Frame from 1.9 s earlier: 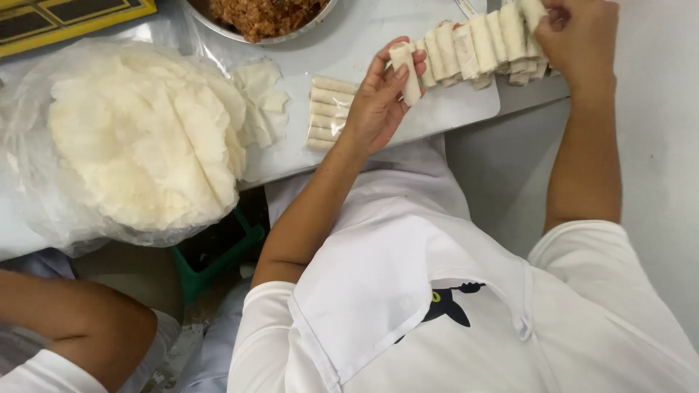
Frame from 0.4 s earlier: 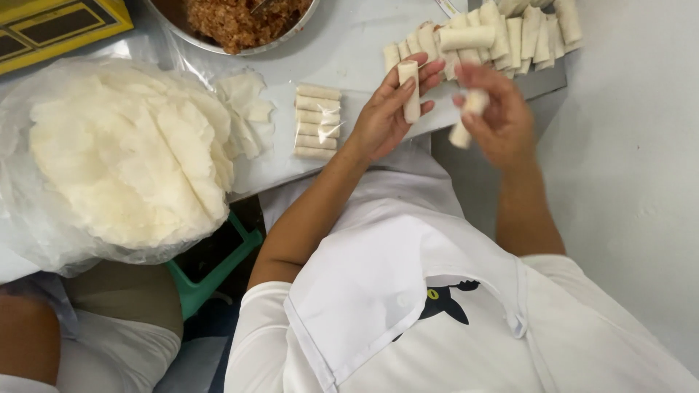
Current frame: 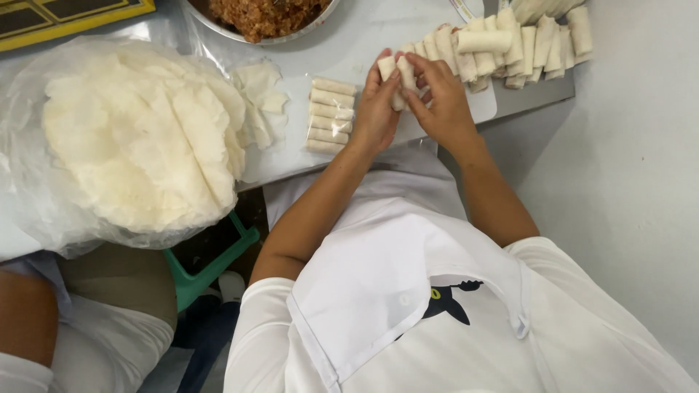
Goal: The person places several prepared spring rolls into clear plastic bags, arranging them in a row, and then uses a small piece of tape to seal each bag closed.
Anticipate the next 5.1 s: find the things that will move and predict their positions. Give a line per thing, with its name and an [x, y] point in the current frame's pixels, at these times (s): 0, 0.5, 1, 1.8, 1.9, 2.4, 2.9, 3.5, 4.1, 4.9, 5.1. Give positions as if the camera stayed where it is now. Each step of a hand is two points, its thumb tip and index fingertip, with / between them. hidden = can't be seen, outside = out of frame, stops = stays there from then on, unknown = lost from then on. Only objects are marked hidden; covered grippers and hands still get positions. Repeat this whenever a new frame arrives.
spring roll: [391, 83] [378, 72] [402, 75] [402, 89] [393, 107] [398, 107] [403, 108] [399, 107] [397, 109] [381, 108] [383, 111]
spring roll: [407, 76] [388, 76] [412, 77] [418, 84] [406, 97] [413, 100] [418, 102] [414, 100] [410, 102] [396, 102] [396, 104]
spring roll: hidden hidden hidden hidden hidden [552, 28] [529, 50] [429, 90] [424, 93] [411, 94] [411, 97]
spring roll with orange spot: hidden hidden hidden hidden hidden [583, 32] [583, 32] [583, 32] [575, 30] [429, 85] [430, 90]
long spring roll: [484, 42] [484, 42] [484, 42] [484, 42] [484, 42] [532, 30] [537, 37] stops
left hand: [397, 72]/[390, 49] [379, 60]/[384, 50] [409, 66]/[413, 49] [419, 82]/[421, 52] [422, 88]/[428, 70] [430, 89]/[432, 74] [436, 92]/[441, 70] [431, 90]/[438, 70] [435, 94]/[435, 66] [417, 97]/[423, 85] [418, 101]/[424, 90]
right hand: [404, 89]/[405, 54] [566, 27]/[565, 24] [585, 33]/[602, 19] [408, 109]/[425, 64] [407, 129]/[411, 82] [510, 41]/[532, 9] [525, 61]/[533, 37] [434, 97]/[439, 76] [565, 35]/[586, 26] [436, 97]/[438, 62] [439, 101]/[446, 62]

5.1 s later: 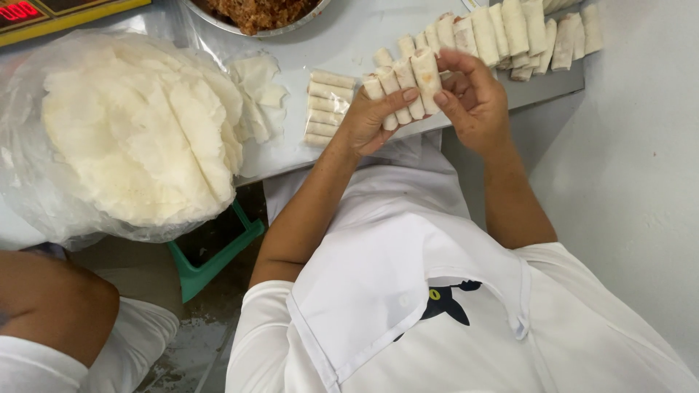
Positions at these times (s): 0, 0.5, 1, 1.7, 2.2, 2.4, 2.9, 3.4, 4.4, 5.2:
clear plastic bag of spring rolls: [328, 108] [338, 112] [327, 104] [328, 102] [337, 104] [343, 112] [342, 112] [340, 113] [318, 93] [313, 92]
spring roll: [380, 103] [450, 144] [437, 140] [463, 127] [398, 156] [387, 154] [370, 146] [347, 148] hidden [323, 129]
spring roll: [394, 96] [462, 136] [447, 131] [476, 121] [406, 145] [394, 142] [375, 134] [353, 136] hidden [330, 119]
spring roll: [410, 88] [473, 129] [458, 123] [489, 116] [414, 136] [400, 132] [380, 123] [358, 126] hidden [336, 108]
spring roll with orange spot: [427, 81] [484, 121] [469, 114] [502, 110] [423, 128] [406, 122] [385, 113] [360, 115] hidden [343, 97]
left hand: [416, 93]/[423, 81] [356, 158]/[330, 83] [384, 145]/[387, 122] [386, 137]/[383, 133] [391, 155]/[390, 126] [351, 161]/[337, 100] [347, 150]/[322, 96] [347, 151]/[322, 92] [373, 146]/[363, 85] [413, 50]/[425, 40]
right hand: [438, 93]/[445, 52] [460, 152]/[488, 109] [445, 149]/[476, 101] [472, 135]/[512, 98] [410, 164]/[424, 114] [398, 159]/[404, 109] [387, 148]/[392, 93] [371, 151]/[368, 99] [451, 48]/[477, 14] [509, 12]/[518, 7]

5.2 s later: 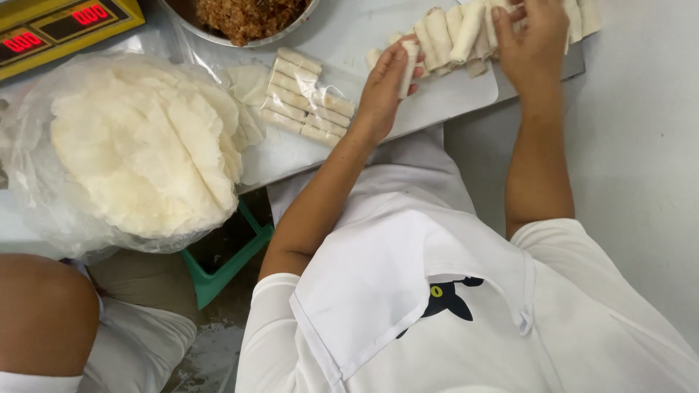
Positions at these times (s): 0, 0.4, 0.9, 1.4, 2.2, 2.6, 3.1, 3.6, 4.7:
spring roll: [407, 68] [412, 66] [396, 74] [379, 78] [395, 83] [393, 89] [372, 77] [374, 65] [362, 89]
spring roll: hidden [551, 1] [416, 76] hidden hidden [407, 89] [388, 75] [388, 63] [379, 82]
left hand: [402, 49]/[414, 38] [424, 73]/[421, 44] [397, 66]/[407, 32] [386, 67]/[383, 50] [401, 73]/[402, 51] [413, 77]/[406, 62] [385, 67]/[374, 46] [390, 69]/[370, 39] [375, 87]/[359, 48]
right hand: [496, 4]/outside [542, 3]/[550, 11] [415, 84]/[420, 42] outside [578, 37]/[586, 26] [589, 8]/[593, 4] [590, 7]/[593, 12] [418, 52]/[418, 39] [372, 115]/[381, 63]

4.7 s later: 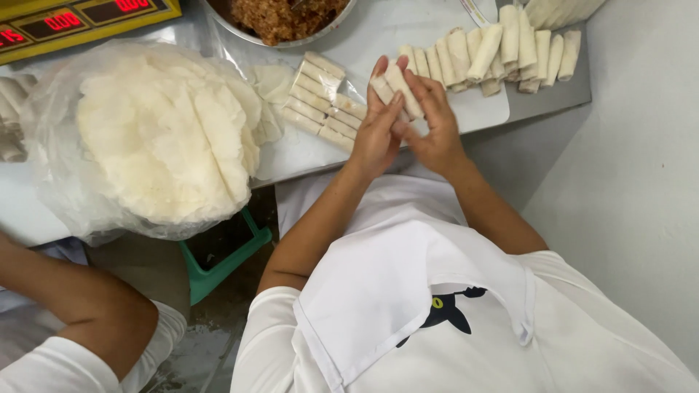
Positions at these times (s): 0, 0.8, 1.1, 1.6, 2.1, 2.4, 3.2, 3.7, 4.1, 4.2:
clear plastic bag of spring rolls: [325, 103] [328, 104] [327, 102] [322, 97] [325, 97] [329, 99] [329, 97] [324, 96] [312, 95] [312, 95]
spring roll: [387, 96] [429, 157] [393, 123] [386, 119] hidden hidden hidden hidden [364, 138] [358, 144]
spring roll: [404, 91] [435, 146] [404, 115] [395, 110] [397, 112] hidden hidden hidden [378, 128] [370, 135]
left hand: [399, 95]/[386, 58] [384, 146]/[404, 127] [387, 133]/[395, 111] [369, 122]/[369, 81] [386, 125]/[394, 94] [410, 112]/[404, 116] [407, 119]/[404, 120] [410, 115]/[408, 104] [399, 141]/[399, 116] [390, 141]/[387, 126]
right hand: [395, 121]/[409, 72] [424, 164]/[445, 129] [387, 126]/[410, 105] [382, 123]/[408, 90] [384, 127]/[409, 87] [398, 130]/[424, 98] [412, 139]/[425, 90] [396, 131]/[421, 87] [384, 168]/[403, 136] [386, 165]/[399, 136]

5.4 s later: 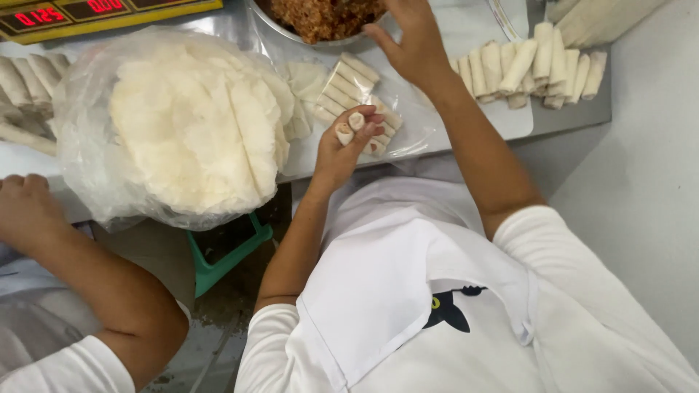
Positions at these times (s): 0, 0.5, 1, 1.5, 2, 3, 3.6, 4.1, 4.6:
clear plastic bag of spring rolls: [355, 96] [355, 96] [355, 96] [355, 96] [355, 96] [355, 96] [370, 95] stops
spring roll: [344, 133] [309, 165] [327, 127] [358, 129] [365, 129] [402, 143] hidden hidden hidden
spring roll: [356, 121] [327, 158] [332, 109] [369, 114] [376, 115] [403, 127] hidden hidden hidden
left hand: [373, 119]/[375, 106] [342, 168]/[346, 155] [348, 111]/[342, 97] [389, 118]/[382, 104] [373, 107]/[371, 94] [411, 123]/[411, 99] [425, 107]/[430, 100] [438, 118]/[436, 118] [442, 117]/[436, 119]

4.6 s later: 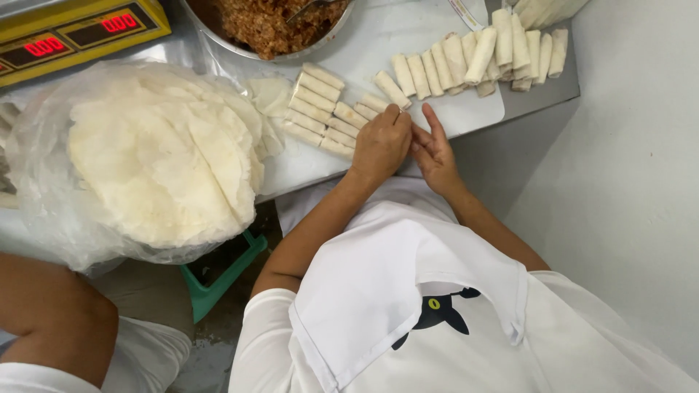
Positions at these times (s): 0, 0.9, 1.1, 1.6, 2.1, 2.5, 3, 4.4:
clear plastic bag of spring rolls: [331, 112] [331, 111] [336, 111] [338, 119] [339, 115] [320, 115] hidden [163, 85]
left hand: [407, 122]/[401, 125] [378, 156]/[384, 138] [377, 168]/[348, 117] [380, 158]/[380, 128] [361, 173]/[370, 127] [283, 125]/[300, 108] unknown
right hand: [411, 142]/[427, 103] [404, 140]/[414, 101] [399, 146]/[404, 108] [387, 142]/[396, 97] [395, 139]/[395, 105] [446, 129]/[445, 110] [412, 159]/[406, 147] [442, 125]/[436, 124]

